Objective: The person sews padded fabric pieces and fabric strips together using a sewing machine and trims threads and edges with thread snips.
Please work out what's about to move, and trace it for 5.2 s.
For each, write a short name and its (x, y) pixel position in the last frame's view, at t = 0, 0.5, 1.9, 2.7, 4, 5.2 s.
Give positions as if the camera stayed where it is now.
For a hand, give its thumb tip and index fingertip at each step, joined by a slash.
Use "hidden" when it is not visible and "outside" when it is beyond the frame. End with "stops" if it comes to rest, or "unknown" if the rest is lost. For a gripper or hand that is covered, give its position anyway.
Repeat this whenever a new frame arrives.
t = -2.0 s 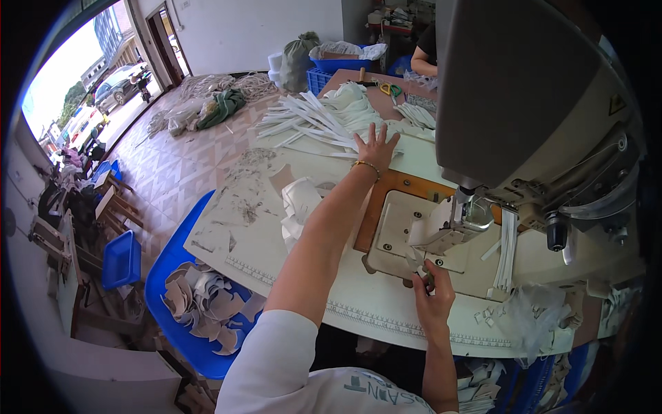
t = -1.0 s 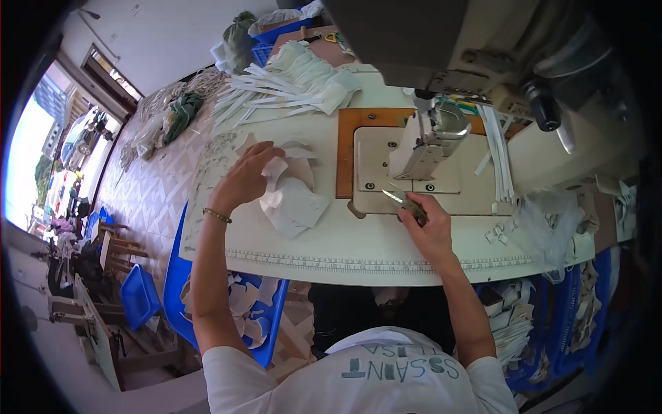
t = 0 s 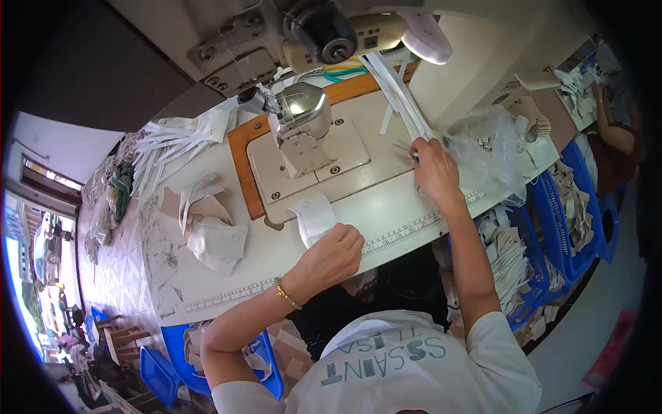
thread snips: (410, 154) (357, 176) (339, 205) (345, 176) (325, 163) hidden
white padded fabric piece: (314, 218) (317, 226) (315, 222) (299, 147) (300, 139) (286, 129)
small buckle with white tab: hidden (353, 186) (298, 222) (281, 141) hidden hidden
left hand: (344, 252)/(342, 247) (285, 204)/(290, 202) (292, 216)/(290, 213) (267, 139)/(274, 138) (271, 123)/(272, 123) (290, 154)/(292, 130)
right hand: (418, 155)/(418, 152) (334, 183)/(340, 179) (311, 226)/(317, 200) (333, 182)/(320, 122) (306, 178)/(332, 147) (345, 101)/(339, 85)

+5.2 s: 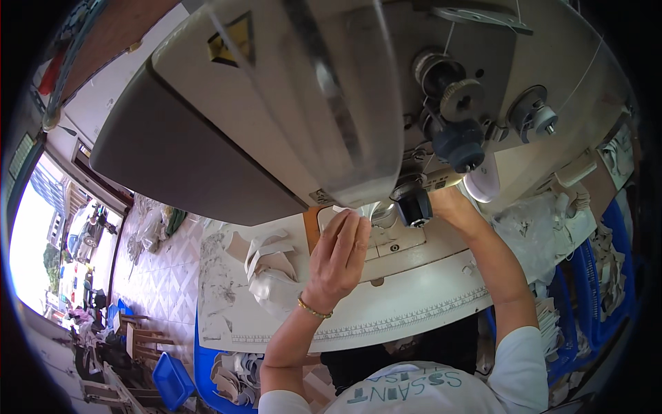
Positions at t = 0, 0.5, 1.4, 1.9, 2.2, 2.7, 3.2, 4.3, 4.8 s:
thread snips: hidden hidden (408, 259) (395, 249) (394, 246) (388, 236) (393, 254) (420, 227) (415, 226)
white padded fabric piece: (357, 211) (361, 209) (367, 207) (343, 216) (346, 216) (351, 211) (352, 237) (389, 234) (388, 233)
left hand: (359, 236)/(364, 220) (356, 235)/(365, 217) (354, 195)/(353, 184) (332, 206)/(339, 207) (329, 204)/(339, 205) (327, 199)/(330, 197) (349, 222)/(345, 223) (374, 235)/(362, 234) (370, 224)/(357, 225)
right hand: (408, 186)/(404, 172) (409, 184)/(406, 172) (407, 235)/(393, 220) (404, 230)/(373, 207) (400, 226)/(370, 205) (392, 223)/(367, 196) (393, 231)/(379, 218) (412, 222)/(392, 212) (407, 221)/(388, 209)

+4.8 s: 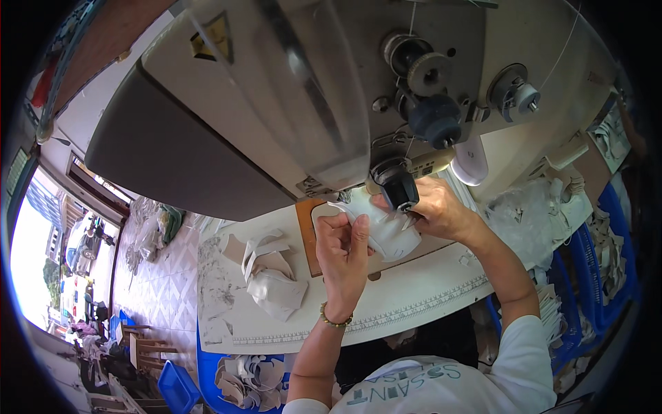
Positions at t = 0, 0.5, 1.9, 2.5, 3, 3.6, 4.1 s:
thread snips: (410, 217) (459, 247) (370, 262) (386, 281) (407, 264) (419, 244) (458, 165)
white padded fabric piece: (383, 226) (378, 226) (341, 261) (307, 268) (345, 280) (355, 273) (332, 266)
small buckle with white tab: (340, 202) hidden (328, 248) hidden hidden hidden hidden
left hand: (364, 218)/(351, 219) (356, 218)/(344, 215) (333, 264)/(330, 261) (335, 298)/(343, 287) (342, 294)/(343, 288) (366, 294)/(362, 276) (345, 291)/(337, 270)
right hand: (401, 214)/(381, 202) (436, 258)/(433, 230) (364, 276)/(368, 251) (389, 293)/(391, 272) (395, 276)/(402, 251) (408, 243)/(408, 243) (447, 172)/(454, 167)

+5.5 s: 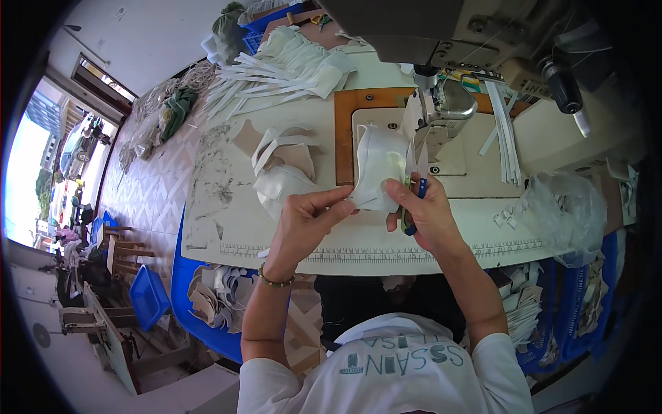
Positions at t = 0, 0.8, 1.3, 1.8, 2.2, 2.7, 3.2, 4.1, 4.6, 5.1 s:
thread snips: (416, 186) (417, 183) (457, 157) (463, 181) (455, 166) (445, 143) (450, 139) (458, 135) (460, 155) (460, 146)
white padded fabric piece: (380, 168) (380, 165) (396, 117) (402, 117) (429, 113) (424, 113) (427, 113) (432, 110) (400, 105) (402, 104)
white fabric strip: (358, 199) (356, 203) (383, 148) (374, 180) (359, 170) (359, 163) (362, 171) (373, 176) (419, 196) (428, 181)
left hand: (350, 204)/(349, 190) (353, 208)/(350, 194) (372, 151)/(374, 144) (376, 141)/(380, 135) (406, 113)/(406, 110) (404, 106)/(402, 104) (410, 105)/(409, 106) (414, 111)/(408, 114) (410, 135)/(423, 124) (411, 138)/(426, 125)
right hand: (391, 179)/(383, 175) (374, 201)/(382, 178) (424, 169)/(425, 149) (453, 170)/(455, 135) (456, 152)/(453, 126) (458, 141)/(452, 117) (462, 138)/(461, 127) (469, 136)/(460, 118) (463, 145)/(455, 119) (458, 143)/(453, 124)

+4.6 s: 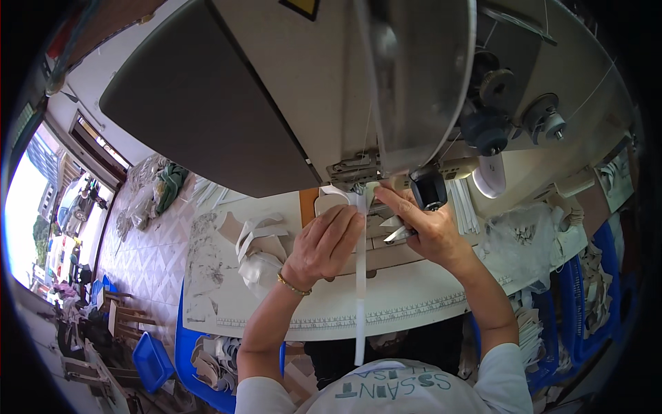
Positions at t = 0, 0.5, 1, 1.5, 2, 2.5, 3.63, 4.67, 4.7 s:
thread snips: (400, 230) (401, 220) (394, 217) (386, 210) (429, 214) (508, 257) (431, 255) (409, 239) (414, 243)
white padded fabric piece: (339, 200) (342, 198) (339, 199) (343, 197) (336, 189) (343, 219) (346, 224) stops
white fabric strip: (361, 274) (368, 261) (367, 265) (374, 268) (371, 258) (350, 201) (355, 206) stops
left hand: (350, 224)/(356, 215) (351, 226)/(359, 215) (352, 223)/(361, 211) (352, 219)/(363, 205) (329, 180)/(330, 174) (325, 187)/(329, 201) (334, 214)/(324, 191) (312, 215)/(307, 201) (312, 217)/(312, 202)
right hand: (405, 217)/(388, 201) (402, 217)/(390, 204) (400, 209)/(387, 196) (404, 207)/(386, 189) (425, 208)/(409, 187) (499, 238)/(494, 225) (430, 268)/(431, 238) (398, 246)/(405, 225) (397, 251)/(405, 230)

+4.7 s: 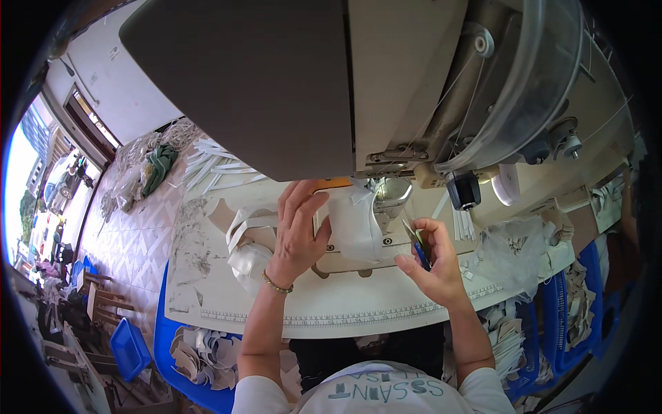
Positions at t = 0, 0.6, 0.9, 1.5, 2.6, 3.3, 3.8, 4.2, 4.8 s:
thread snips: (418, 244) (442, 236) (440, 227) (440, 211) (397, 240) (556, 242) (558, 250) (410, 264) (316, 237)
white padded fabric piece: (354, 221) (394, 224) (394, 217) (392, 208) (377, 192) (380, 189) (380, 189) (343, 199) (314, 218)
white fabric strip: (363, 207) (367, 202) (365, 195) hidden (288, 241) (280, 237) (279, 246) (334, 186) (291, 284)
left hand: (315, 211)/(318, 194) (366, 244)/(374, 234) (365, 232)/(372, 222) (361, 223)/(372, 206) (349, 186)/(342, 198) (346, 186)/(339, 200) (354, 194)/(345, 184) (317, 215)/(319, 197) (275, 234)/(283, 223)
right hand: (401, 251)/(409, 230) (417, 238)/(419, 218) (417, 227)/(419, 208) (413, 208)/(417, 190) (409, 227)/(395, 197) (557, 219)/(564, 207) (563, 231)/(569, 216) (404, 279)/(413, 251) (314, 249)/(321, 232)

